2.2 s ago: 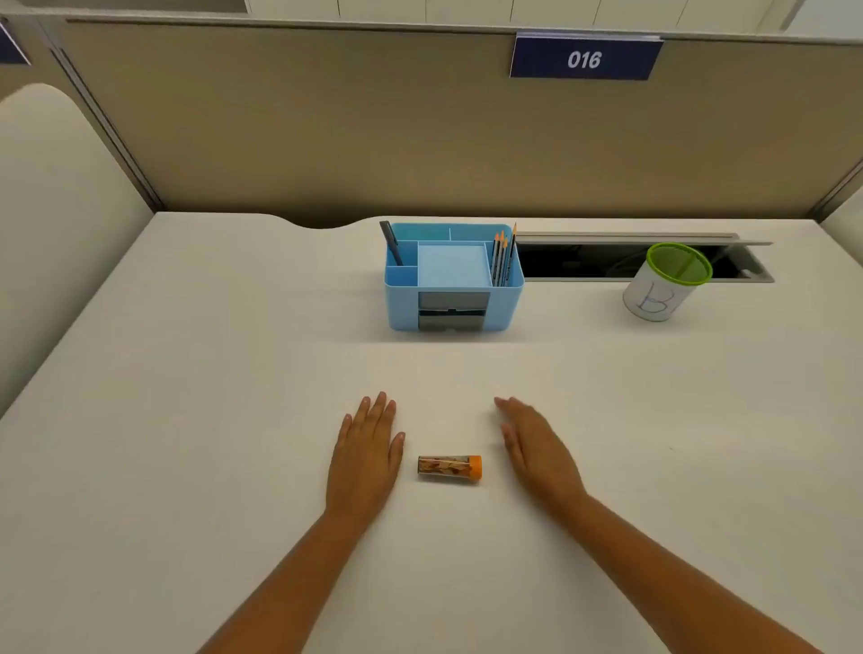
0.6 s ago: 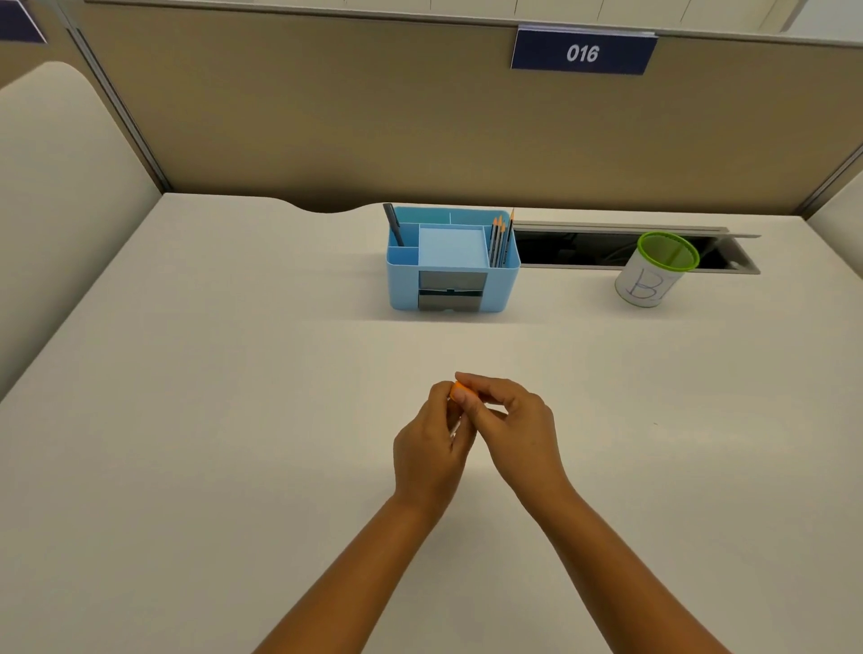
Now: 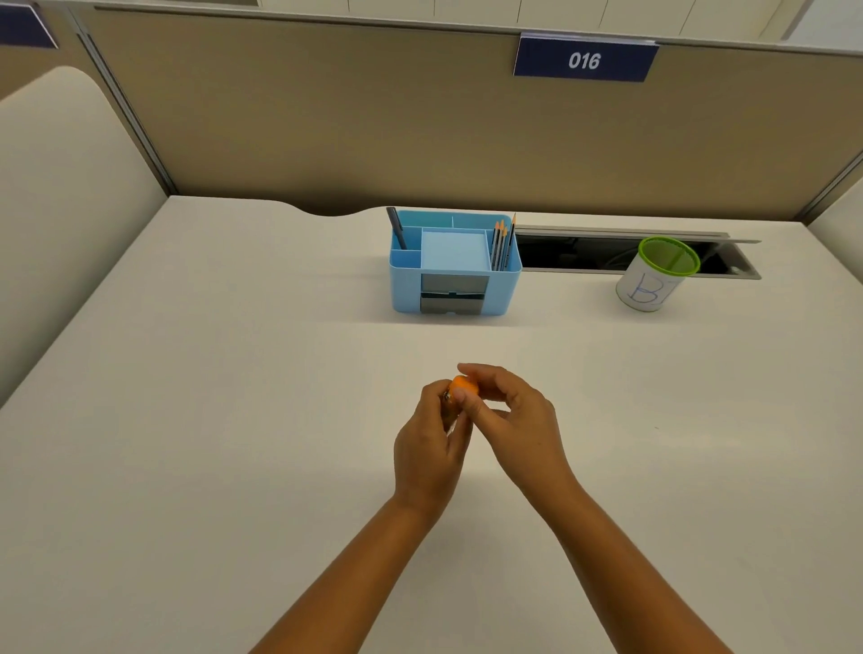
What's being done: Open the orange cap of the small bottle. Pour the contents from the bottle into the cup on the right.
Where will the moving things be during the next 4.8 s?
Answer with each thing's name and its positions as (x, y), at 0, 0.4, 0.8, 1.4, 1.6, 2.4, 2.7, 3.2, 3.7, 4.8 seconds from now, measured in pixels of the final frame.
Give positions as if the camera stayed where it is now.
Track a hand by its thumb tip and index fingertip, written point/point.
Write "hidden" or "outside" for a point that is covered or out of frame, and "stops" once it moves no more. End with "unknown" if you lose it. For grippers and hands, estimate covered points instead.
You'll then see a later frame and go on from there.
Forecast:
small clear bottle: (454, 410) (448, 406) (452, 410) (457, 411) (462, 412) (517, 372) (568, 358) (697, 282) (700, 264) (688, 263)
orange bottle cap: (464, 387) (497, 383) (507, 409) (496, 425) (496, 425) hidden hidden (496, 425) stops
left hand: (472, 403)/(461, 386) (459, 411)/(450, 393) (465, 413)/(455, 396) (467, 416)/(459, 400) (476, 417)/(464, 398) (541, 377)/(528, 358) (538, 389)/(510, 343) (510, 449)/(493, 395) (517, 417)/(496, 421) (515, 416)/(500, 414)
right hand: (456, 389)/(458, 364) (491, 383)/(488, 354) (492, 412)/(507, 413) (473, 429)/(499, 412) (470, 431)/(497, 407) (531, 395)/(501, 379) (581, 366)/(565, 351) (706, 284)/(710, 280) (693, 256)/(708, 259) (694, 256)/(707, 252)

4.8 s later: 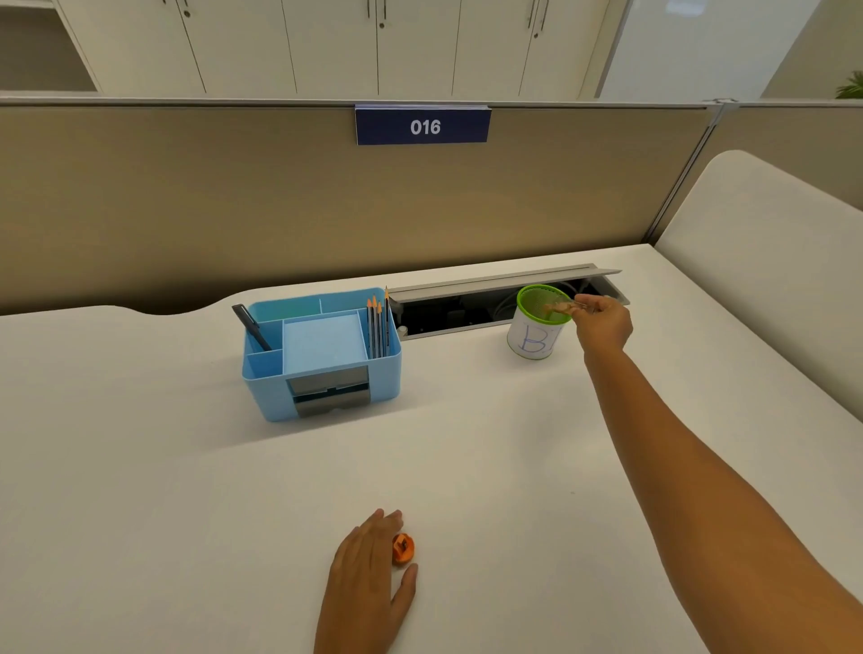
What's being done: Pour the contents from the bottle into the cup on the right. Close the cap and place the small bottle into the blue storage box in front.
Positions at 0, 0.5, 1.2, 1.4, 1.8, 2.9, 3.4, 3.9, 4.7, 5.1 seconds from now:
small clear bottle: (564, 309) (568, 300) (565, 287) (559, 283) (559, 281) (547, 306) (395, 488) (362, 568) (362, 586) (366, 586)
orange bottle cap: (403, 547) (403, 547) (403, 547) (403, 547) (403, 547) hidden (331, 550) (319, 587) (332, 599) (334, 582)
left hand: (416, 542)/(405, 530) (422, 549)/(402, 531) (414, 598)/(403, 534) (416, 600)/(403, 535) (429, 562)/(403, 531) (402, 546)/(407, 530) (335, 563)/(332, 517) (326, 592)/(330, 536) (350, 595)/(337, 511) (353, 585)/(334, 510)
right hand: (567, 304)/(577, 297) (565, 298)/(579, 284) (561, 283)/(593, 264) (556, 280)/(575, 272) (558, 280)/(579, 253) (563, 309)/(558, 309) (413, 494)/(403, 491) (366, 575)/(368, 539) (353, 592)/(353, 564) (362, 598)/(359, 568)

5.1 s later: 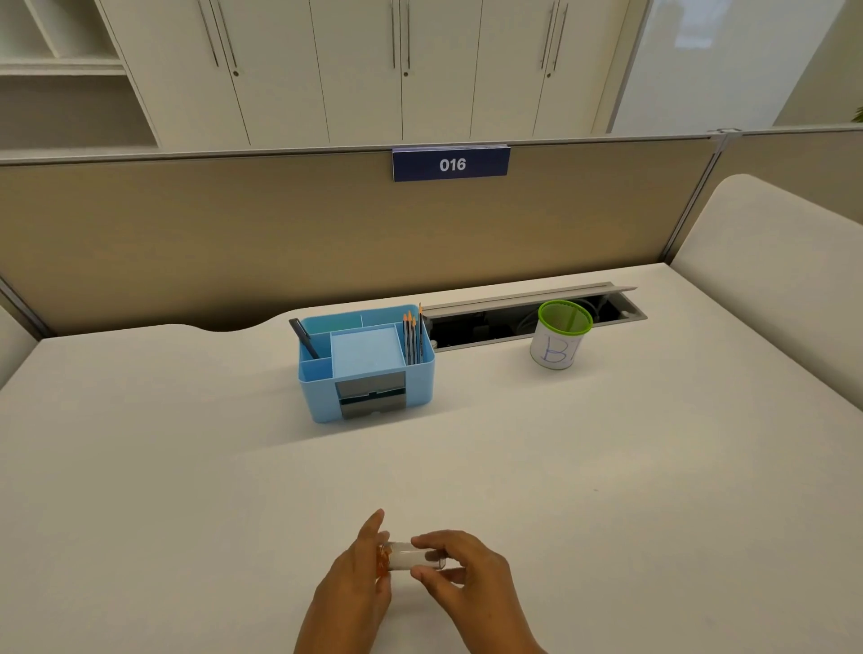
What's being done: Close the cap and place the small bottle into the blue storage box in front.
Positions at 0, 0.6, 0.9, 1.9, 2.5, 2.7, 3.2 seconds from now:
small clear bottle: (413, 557) (416, 531) (419, 516) (385, 386) (376, 357) stops
orange bottle cap: (382, 558) (380, 531) (383, 514) (358, 388) (350, 361) stops
left hand: (399, 563)/(381, 496) (390, 549)/(388, 521) (392, 531)/(393, 505) (363, 387)/(356, 382) (365, 375)/(341, 356) (365, 378)/(340, 357) (359, 382)/(332, 360)
right hand: (408, 569)/(406, 541) (421, 535)/(421, 517) (423, 521)/(425, 500) (400, 373)/(413, 378) (395, 349)/(400, 346) stops

